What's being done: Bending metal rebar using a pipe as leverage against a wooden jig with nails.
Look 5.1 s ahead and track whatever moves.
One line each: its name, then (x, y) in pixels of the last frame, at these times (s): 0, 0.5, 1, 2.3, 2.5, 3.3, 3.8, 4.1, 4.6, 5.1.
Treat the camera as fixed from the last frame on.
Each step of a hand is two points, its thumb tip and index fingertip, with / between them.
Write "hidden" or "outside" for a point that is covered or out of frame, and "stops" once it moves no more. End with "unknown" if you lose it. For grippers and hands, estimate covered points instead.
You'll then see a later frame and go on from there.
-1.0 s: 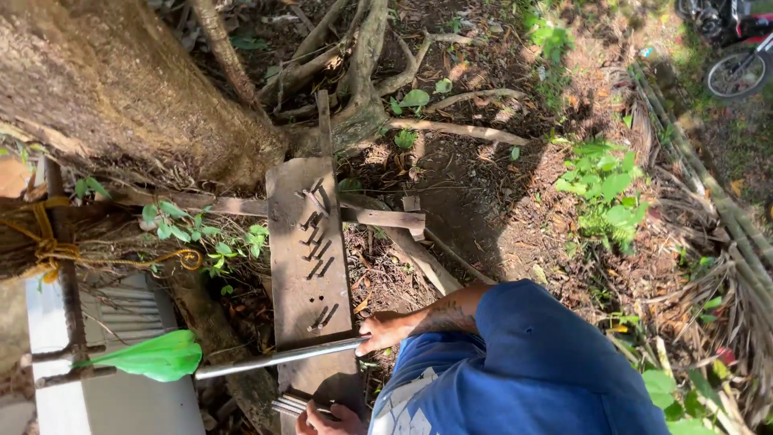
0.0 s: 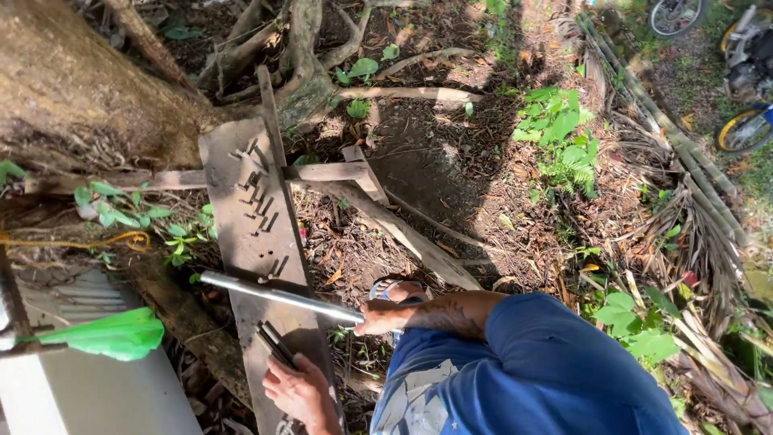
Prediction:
silver metal pipe: (294, 300) (304, 302) (318, 299) (313, 310) (312, 314) (313, 309) (310, 330) (319, 339) (319, 360) (311, 360)
bundle of short straight rebar rods: (283, 352) (274, 373) (267, 382) (268, 375) (270, 372) (274, 380) (267, 405) stops
left hand: (294, 362)/(266, 360) (284, 380)/(254, 376) (285, 382)/(253, 382) (294, 342)/(272, 344) (294, 337)/(284, 333) (278, 375)/(258, 377) (334, 347)/(323, 347) (351, 355)/(337, 352) (349, 373)/(347, 374) (366, 390)/(361, 393)
right hand: (360, 332)/(368, 324) (385, 325)/(381, 325) (375, 331)/(383, 306) (380, 338)/(383, 328) (380, 342)/(378, 331) (377, 338)/(382, 326) (371, 363)/(367, 356) (382, 372)/(377, 374) (382, 316)/(382, 319) (394, 260)/(394, 259)

